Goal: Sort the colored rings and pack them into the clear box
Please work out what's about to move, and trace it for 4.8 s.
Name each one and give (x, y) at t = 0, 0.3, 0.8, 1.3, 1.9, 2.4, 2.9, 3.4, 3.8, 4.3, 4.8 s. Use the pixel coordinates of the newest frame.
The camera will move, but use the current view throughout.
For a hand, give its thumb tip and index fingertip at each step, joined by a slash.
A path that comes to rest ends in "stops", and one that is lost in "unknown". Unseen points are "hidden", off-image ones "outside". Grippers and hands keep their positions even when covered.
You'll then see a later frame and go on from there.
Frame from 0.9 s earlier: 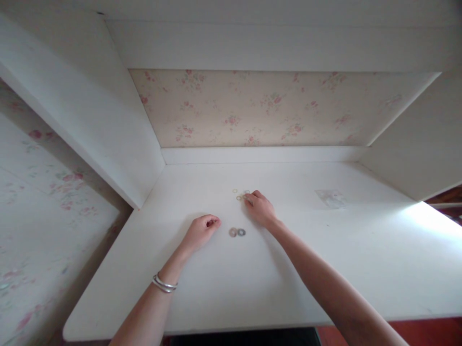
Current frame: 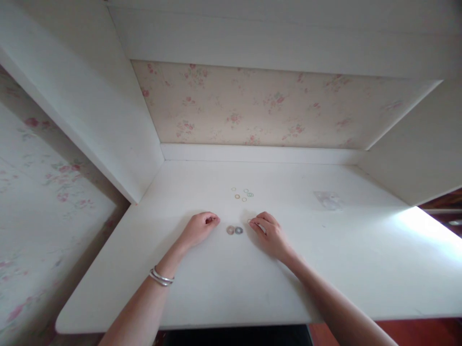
yellow ring: (244, 199) (244, 199) (244, 199) (245, 200) (250, 226) (250, 227) (249, 231) stops
orange-yellow ring: (237, 196) (237, 196) (237, 196) (237, 196) (237, 196) (237, 196) (237, 196) (237, 196) (237, 197) (242, 205) (242, 205)
left hand: (219, 220)/(220, 222) (219, 219)/(220, 222) (240, 211)/(240, 211) (248, 202)/(248, 203) (251, 225)/(251, 229) (254, 226)/(252, 229) (226, 215)/(225, 218) (222, 218)/(223, 220) stops
right hand: (253, 224)/(249, 225) (254, 232)/(248, 232) (263, 224)/(258, 227) (263, 224)/(258, 227) (263, 224)/(258, 227) (262, 224)/(258, 227) (254, 235)/(249, 232) (254, 227)/(249, 228) (241, 204)/(237, 199) (249, 208)/(246, 210) (253, 234)/(247, 235)

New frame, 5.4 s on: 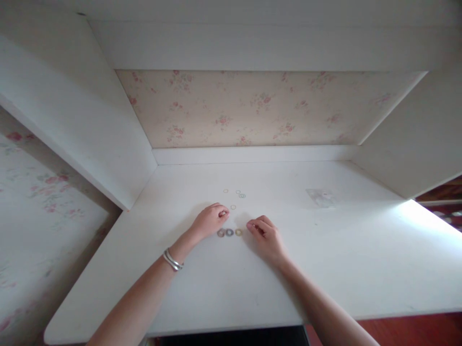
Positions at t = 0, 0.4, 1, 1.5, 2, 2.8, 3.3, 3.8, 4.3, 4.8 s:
orange-yellow ring: (233, 207) (233, 208) (240, 231) (238, 232) (238, 232) (238, 232) hidden hidden hidden hidden
yellow ring: (226, 191) (226, 191) (226, 191) (226, 191) (226, 195) (239, 229) stops
green ring: (243, 195) (243, 195) (243, 195) (243, 195) (243, 195) (243, 195) (243, 195) (243, 195) (245, 201) (250, 227)
left hand: (228, 214)/(229, 216) (234, 211)/(235, 214) (241, 230)/(241, 235) (223, 220)/(223, 222) (213, 222)/(215, 225) stops
right hand: (250, 225)/(246, 227) (254, 221)/(250, 224) (257, 220)/(251, 224) (255, 220)/(250, 225) (227, 199)/(226, 194) (240, 226)/(237, 230) (245, 225)/(241, 226) (243, 199)/(240, 197) (245, 204)/(243, 204) (254, 228)/(249, 229)

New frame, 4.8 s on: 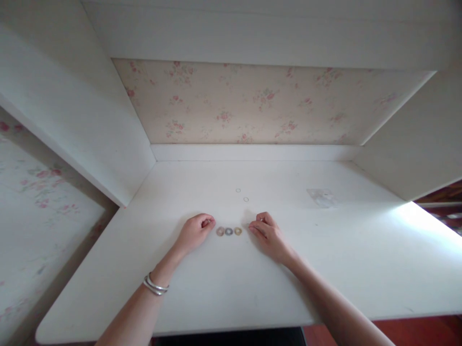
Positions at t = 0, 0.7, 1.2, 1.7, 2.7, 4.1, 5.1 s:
green ring: (246, 199) (246, 199) (246, 200) (248, 228) (247, 230) hidden hidden
green ring: (238, 190) (238, 190) (238, 190) (238, 190) (238, 190) (247, 230) (246, 232)
left hand: (214, 222)/(215, 224) (236, 212)/(237, 213) (248, 203)/(248, 205) (248, 227)/(248, 231) (215, 217)/(215, 219) stops
right hand: (254, 228)/(249, 229) (265, 216)/(262, 217) (267, 213)/(264, 215) (266, 214)/(263, 215) (251, 210)/(247, 204) (249, 234)/(245, 232) (253, 228)/(249, 230)

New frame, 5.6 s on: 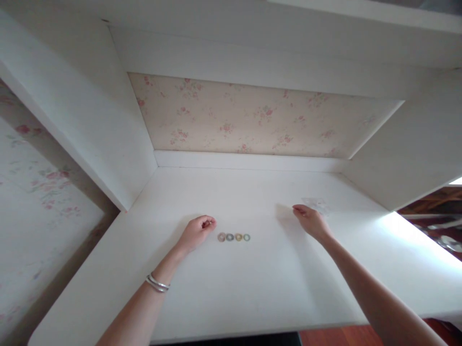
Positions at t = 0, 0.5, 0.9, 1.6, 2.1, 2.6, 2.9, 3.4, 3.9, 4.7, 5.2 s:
clear plastic box: (315, 205) (299, 204) (284, 203) (220, 221) (221, 222) (221, 222) (220, 223) (218, 217) (217, 213) (223, 215) (226, 218)
clear plastic lid: (315, 203) (299, 202) (284, 202) (221, 218) (222, 219) (222, 220) (224, 220) (259, 213) (266, 213) (275, 219) (275, 219)
left hand: (216, 223)/(216, 225) (215, 224)/(216, 226) (216, 223)/(216, 221) (225, 234)/(216, 207) (227, 234)/(219, 209) (229, 235)/(221, 211) (229, 236)/(220, 210) (224, 228)/(212, 203) (222, 223)/(213, 203) (221, 224)/(220, 209) (222, 226)/(225, 214)

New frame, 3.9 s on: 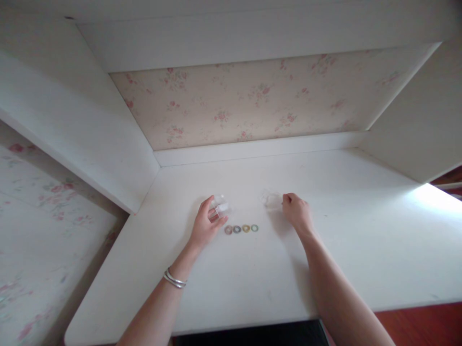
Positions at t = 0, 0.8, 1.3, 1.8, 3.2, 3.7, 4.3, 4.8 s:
clear plastic box: (220, 207) (227, 208) (231, 210) stops
clear plastic lid: (274, 201) (283, 207) stops
pink ring: (228, 230) (228, 230) (229, 229) (230, 227) (228, 231) (229, 231) (230, 232) (232, 218)
left hand: (226, 217)/(215, 197) (226, 218)/(224, 202) (227, 219)/(229, 207) (228, 219)/(232, 211) (225, 218)/(231, 213) (230, 236)/(232, 234) (231, 232)/(233, 235) (231, 217)/(233, 217)
right hand: (286, 196)/(282, 201) (263, 201)/(259, 198) (233, 236)/(230, 236) (233, 232)/(230, 234) (246, 210)/(244, 210) (248, 212)/(245, 212) (248, 211)/(244, 212) (243, 221)/(242, 225)

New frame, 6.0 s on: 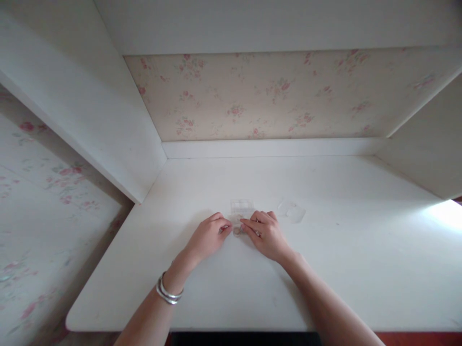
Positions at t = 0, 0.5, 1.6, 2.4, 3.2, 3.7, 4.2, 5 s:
pink ring: (236, 231) (236, 233) (237, 234) (237, 235) (234, 234) (232, 239) (232, 239) (245, 219)
left hand: (232, 228)/(234, 230) (236, 237)/(237, 237) (239, 212)/(242, 212) (236, 235)/(238, 236) (234, 232)/(234, 237) (234, 231)/(233, 237) (241, 213)/(242, 217) (229, 216)/(232, 219)
right hand: (245, 226)/(239, 224) (249, 216)/(244, 212) (245, 228)/(245, 229) (249, 215)/(245, 212) (253, 220)/(247, 221) (244, 233)/(237, 226) (237, 243)/(236, 246) (249, 221)/(244, 221)

